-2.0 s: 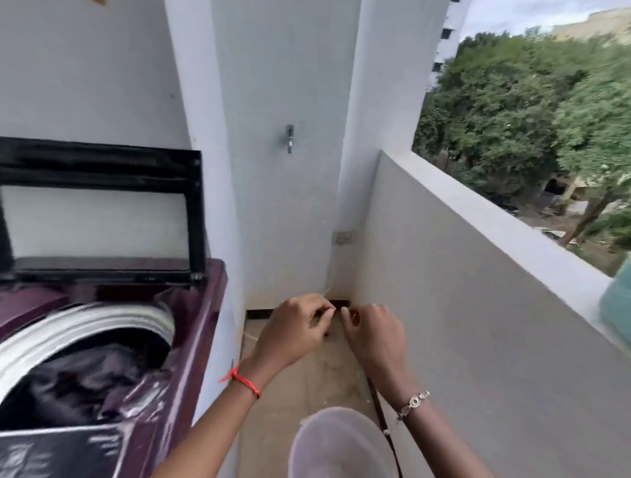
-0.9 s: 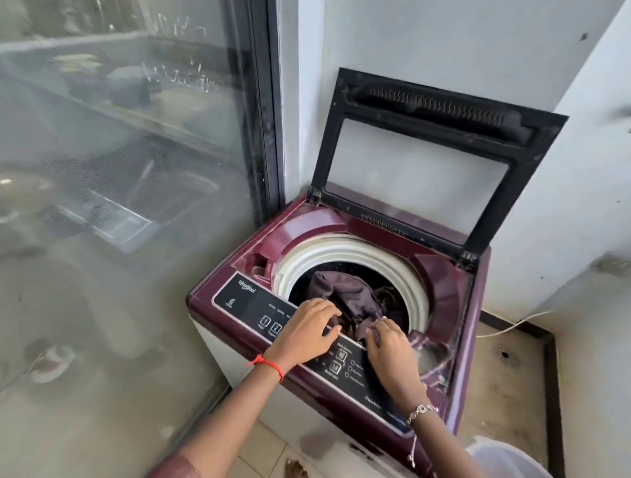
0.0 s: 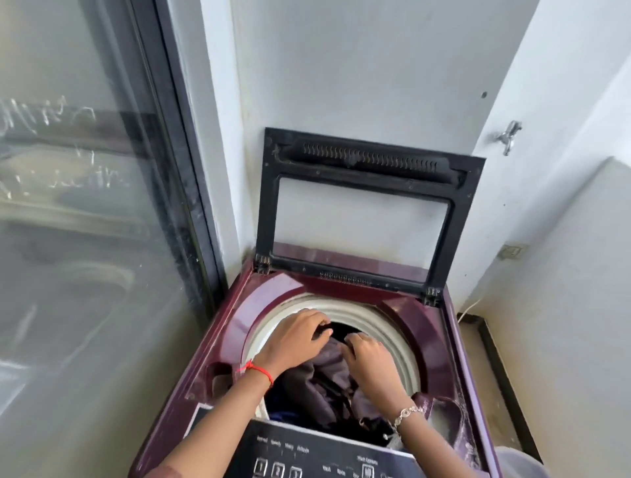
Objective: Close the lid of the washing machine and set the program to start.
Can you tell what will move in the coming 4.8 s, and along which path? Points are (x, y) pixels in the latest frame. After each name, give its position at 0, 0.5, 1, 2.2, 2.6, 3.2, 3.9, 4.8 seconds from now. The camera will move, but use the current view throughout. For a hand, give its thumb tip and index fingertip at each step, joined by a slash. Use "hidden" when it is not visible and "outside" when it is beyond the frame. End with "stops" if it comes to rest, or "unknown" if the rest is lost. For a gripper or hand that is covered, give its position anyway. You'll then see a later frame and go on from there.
maroon washing machine lid with glass window: (360, 220) (360, 220) (359, 221) (357, 223) (354, 234) (345, 295) (338, 321) (345, 329)
left hand: (330, 325)/(330, 316) (351, 198)/(352, 192) (363, 141)/(366, 124) (367, 154)/(364, 133) (354, 208)/(349, 182) (327, 368)/(328, 334) (304, 405)/(315, 391) (275, 407)/(290, 377)
right hand: (341, 339)/(347, 343) (356, 209)/(362, 217) (376, 138)/(384, 133) (371, 157)/(395, 148) (361, 211)/(387, 204) (343, 374)/(373, 367) (349, 416)/(345, 404) (349, 416)/(341, 402)

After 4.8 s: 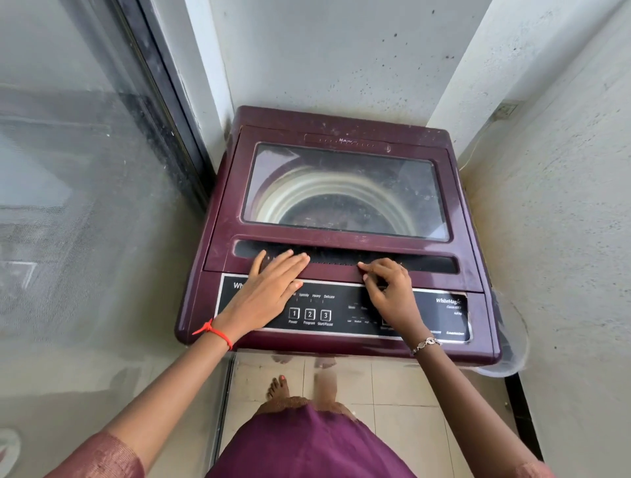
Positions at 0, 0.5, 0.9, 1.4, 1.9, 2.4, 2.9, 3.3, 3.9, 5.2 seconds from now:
left hand: (298, 280)/(306, 254) (271, 303)/(270, 271) stops
right hand: (366, 277)/(358, 268) (301, 331)/(303, 296) (291, 340)/(294, 304) (290, 340)/(293, 308) (286, 340)/(292, 308) (338, 316)/(335, 309) (388, 313)/(384, 307) (388, 314)/(382, 315) stops

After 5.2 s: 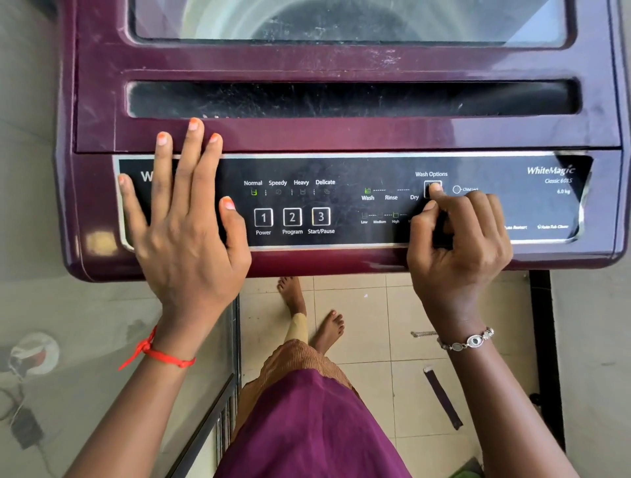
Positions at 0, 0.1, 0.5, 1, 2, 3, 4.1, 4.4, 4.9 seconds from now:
left hand: (221, 198)/(208, 134) (223, 196)/(209, 131) (219, 194)/(204, 131) (218, 196)/(201, 132) (225, 198)/(212, 137) (256, 16)/outside (265, 22)/outside (267, 22)/outside (273, 23)/outside
right hand: (446, 192)/(431, 195) (429, 195)/(416, 186) (324, 222)/(321, 200) (330, 216)/(325, 208) (362, 227)/(351, 231) outside (424, 12)/outside (425, 11)/outside (426, 15)/outside

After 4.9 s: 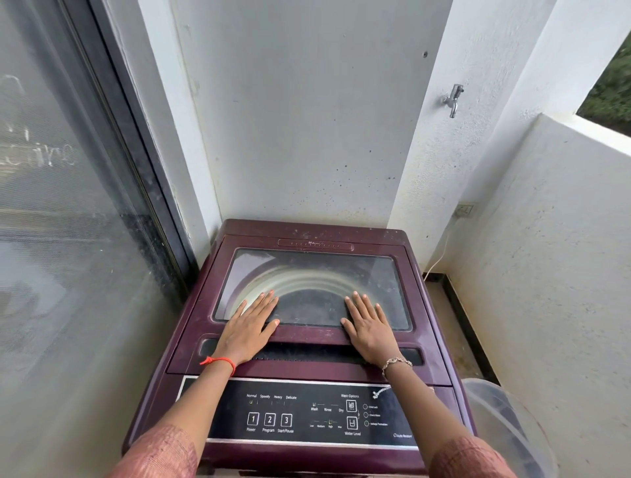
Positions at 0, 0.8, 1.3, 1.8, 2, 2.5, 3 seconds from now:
left hand: (276, 317)/(275, 290) (276, 317)/(274, 292) (273, 316)/(272, 298) (270, 319)/(270, 309) (270, 317)/(272, 310) (300, 298)/(296, 278) (309, 302)/(300, 272)
right hand: (345, 317)/(349, 294) (345, 318)/(349, 295) (349, 316)/(350, 301) (343, 324)/(351, 306) (343, 324)/(351, 306) (337, 294)/(345, 277) (328, 301)/(340, 278)

